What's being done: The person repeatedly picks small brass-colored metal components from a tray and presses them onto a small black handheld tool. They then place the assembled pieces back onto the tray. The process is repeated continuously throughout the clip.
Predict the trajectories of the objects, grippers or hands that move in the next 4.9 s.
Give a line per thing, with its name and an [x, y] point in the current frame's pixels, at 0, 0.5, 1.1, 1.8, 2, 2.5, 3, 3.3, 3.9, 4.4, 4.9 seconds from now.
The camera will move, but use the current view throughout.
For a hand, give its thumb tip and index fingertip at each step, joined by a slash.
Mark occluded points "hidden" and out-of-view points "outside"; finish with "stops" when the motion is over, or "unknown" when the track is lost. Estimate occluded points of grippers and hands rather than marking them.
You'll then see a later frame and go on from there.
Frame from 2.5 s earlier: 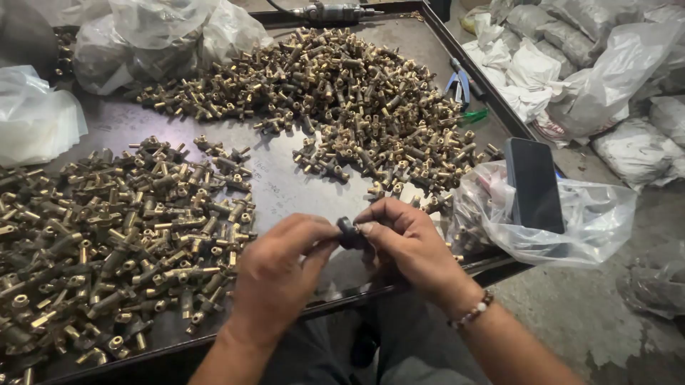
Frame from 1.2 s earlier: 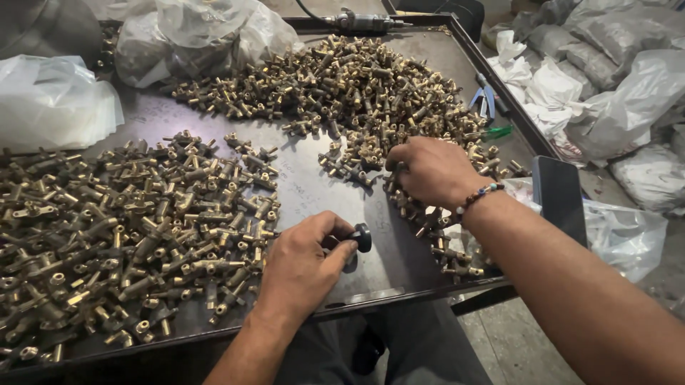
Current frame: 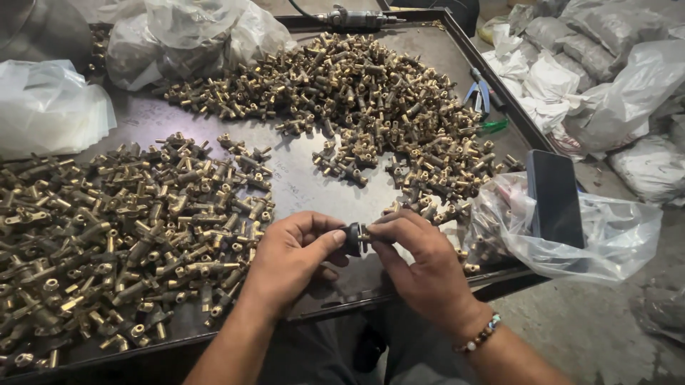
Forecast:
black knob tool: [351, 240] [369, 235] [349, 232] [350, 218] [358, 225] [356, 231] [347, 220] [348, 229] [348, 235] [347, 220] [352, 224]
brass valve piece: [372, 237] [391, 233] hidden hidden hidden hidden hidden hidden hidden hidden hidden
brass valve piece: hidden hidden [361, 177] [382, 225] [383, 233] [379, 228] [409, 192] hidden hidden hidden hidden
brass valve piece: hidden hidden hidden hidden hidden hidden hidden hidden [359, 205] [387, 205] [382, 225]
left hand: [339, 235]/[344, 230] [354, 249]/[355, 232] [340, 241]/[335, 230] [341, 230]/[338, 214] [346, 234]/[346, 221] [345, 239]/[347, 227] [337, 233]/[330, 219] [332, 241]/[331, 226] [339, 242]/[332, 234] [338, 233]/[335, 220] [343, 233]/[342, 223]
right hand: [376, 244]/[373, 230] [399, 228]/[391, 232] [352, 188]/[363, 173] [393, 215]/[380, 218] [388, 219]/[377, 229] [380, 231]/[372, 227] [422, 185]/[411, 209] [335, 153]/[322, 128] [362, 210]/[358, 197] [374, 210]/[386, 201] [388, 231]/[381, 218]

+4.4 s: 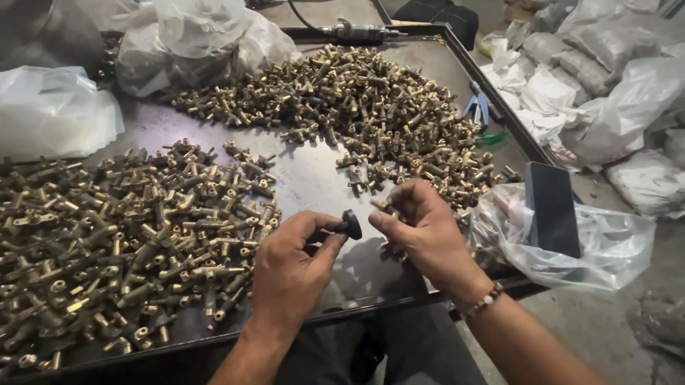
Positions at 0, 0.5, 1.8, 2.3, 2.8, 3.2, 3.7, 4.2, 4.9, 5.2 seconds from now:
black knob tool: [350, 225] [355, 229] [354, 233] [354, 239] [346, 223] [350, 226] [361, 232] [357, 245] [372, 245] [359, 237]
brass valve piece: [389, 211] [384, 230] [317, 172] hidden hidden hidden hidden hidden hidden hidden
brass valve piece: hidden hidden hidden [353, 181] [383, 187] [392, 211] [387, 234] [375, 245] [394, 249] [335, 175]
left hand: [340, 237]/[338, 224] [346, 238]/[345, 227] [344, 245]/[340, 232] [344, 249]/[339, 238] [336, 234]/[332, 222] [341, 237]/[335, 227] [350, 241]/[345, 232] [342, 244]/[345, 226] [357, 258]/[357, 247] [350, 248]/[345, 237]
right hand: [376, 215]/[388, 206] [389, 236]/[383, 223] [371, 179]/[363, 148] [358, 181]/[353, 175] [394, 181]/[388, 176] [395, 218]/[389, 208] [401, 215]/[383, 236] [383, 233]/[374, 245] [395, 222]/[386, 252] [369, 162]/[358, 164]

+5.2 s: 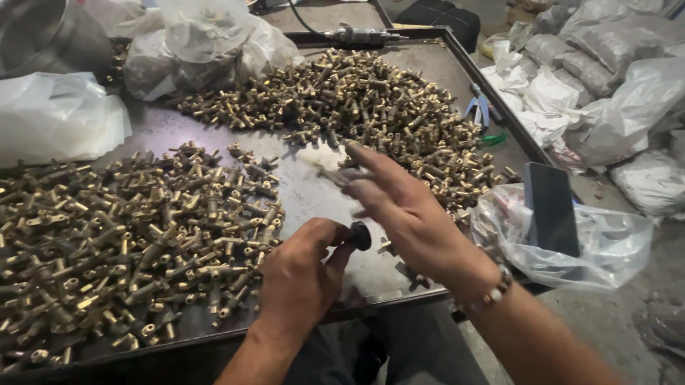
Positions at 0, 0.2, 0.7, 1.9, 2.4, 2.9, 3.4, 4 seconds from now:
black knob tool: [359, 236] [356, 245] [355, 250] [351, 268] [364, 262] [347, 250] [349, 257] [330, 238]
brass valve piece: hidden hidden [393, 218] [373, 265] [386, 270] hidden hidden hidden
left hand: [349, 246]/[344, 236] [349, 252]/[354, 235] [345, 256]/[342, 244] [336, 264]/[342, 264] [349, 276]/[349, 262] [336, 260]/[331, 249] [340, 267]/[334, 253] [322, 251]/[315, 241]
right hand: [367, 162]/[357, 164] [376, 183]/[375, 163] [394, 233]/[397, 223] [370, 270]/[363, 268] [387, 251]/[382, 279] [358, 178]/[352, 143] [399, 202]/[404, 184] [365, 216]/[363, 197]

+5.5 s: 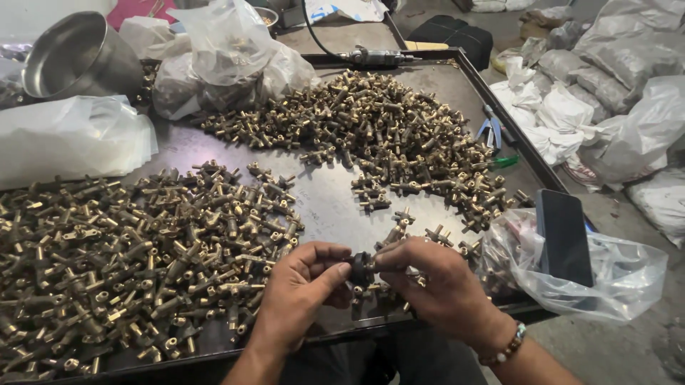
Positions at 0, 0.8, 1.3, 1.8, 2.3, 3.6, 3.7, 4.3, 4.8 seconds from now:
black knob tool: [360, 269] [374, 271] [347, 249] [343, 245] [352, 250] [362, 262] stops
left hand: [344, 267]/[348, 255] [358, 284]/[358, 272] [340, 261]/[337, 251] [337, 256]/[330, 248] [343, 260]/[339, 250] [353, 274]/[353, 255] [354, 274]/[356, 259] [351, 270]/[345, 261] [352, 271]/[348, 261]
right hand: [385, 277]/[381, 263] [399, 265]/[394, 265] [372, 223]/[373, 193] [363, 290]/[366, 288] [396, 258]/[391, 245] [389, 269]/[388, 258] [392, 265]/[389, 260] [377, 211]/[375, 164] [396, 241]/[386, 231]

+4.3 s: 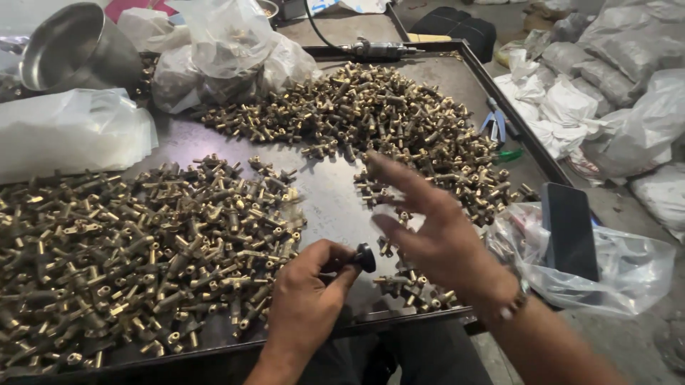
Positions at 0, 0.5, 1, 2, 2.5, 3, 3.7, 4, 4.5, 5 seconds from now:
black knob tool: [364, 258] [364, 259] [360, 251] [365, 260] [364, 260] [379, 270] [364, 262] [366, 262] [364, 262] [362, 256]
brass valve piece: [390, 233] [387, 234] [387, 251] [387, 257] [386, 257] [399, 269] hidden hidden hidden hidden
brass valve piece: [403, 213] [403, 213] [403, 213] [403, 213] [403, 213] [403, 213] [403, 213] [403, 213] [398, 218] [390, 249]
left hand: [354, 268]/[348, 258] [355, 268]/[350, 258] [350, 261]/[348, 250] [355, 265]/[355, 256] [355, 269]/[355, 253] [367, 282]/[367, 268] [356, 271]/[352, 257] [357, 270]/[352, 261] [356, 272]/[352, 262] [352, 266]/[350, 258]
right hand: [381, 208]/[378, 160] [399, 238]/[388, 228] [392, 262]/[380, 247] [391, 269]/[382, 253] [392, 266]/[385, 250] [405, 264]/[395, 265] [422, 200]/[420, 175] [421, 216]/[401, 207] [399, 223]/[400, 213] [401, 247]/[400, 241]

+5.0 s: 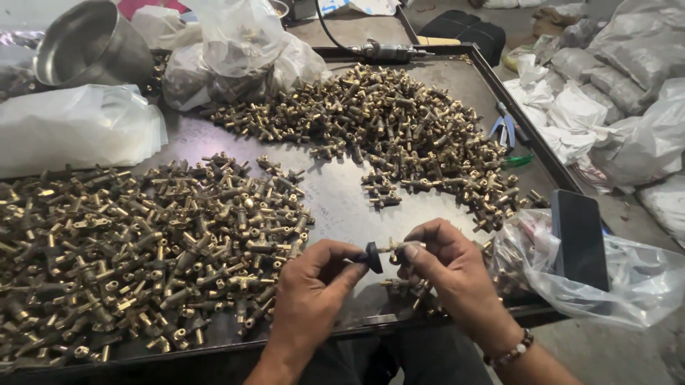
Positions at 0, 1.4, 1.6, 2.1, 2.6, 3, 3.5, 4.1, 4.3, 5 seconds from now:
black knob tool: [371, 258] [387, 276] [385, 271] [359, 250] [368, 257] [373, 260] [376, 265] [371, 275] [379, 270] [370, 259]
brass valve piece: [401, 252] [407, 278] [413, 272] hidden hidden hidden hidden hidden hidden hidden
brass valve piece: [396, 287] [396, 287] [396, 287] [396, 287] [391, 286] [404, 263] [406, 265] [391, 275] [400, 273] [339, 222]
left hand: [360, 268]/[359, 260] [375, 290]/[375, 270] [371, 280]/[374, 265] [350, 257]/[349, 251] [358, 266]/[354, 260] [362, 270]/[360, 262] [365, 274]/[366, 264] [360, 269]/[365, 262] [367, 279]/[368, 264] [359, 268]/[357, 259]
right hand: [410, 250]/[409, 244] [414, 270]/[406, 270] [425, 260]/[418, 260] [389, 260]/[381, 237] [399, 293]/[395, 279] [414, 271]/[406, 261] [416, 275]/[406, 263] [403, 284]/[397, 268] [406, 277]/[401, 268] [389, 234]/[386, 196]

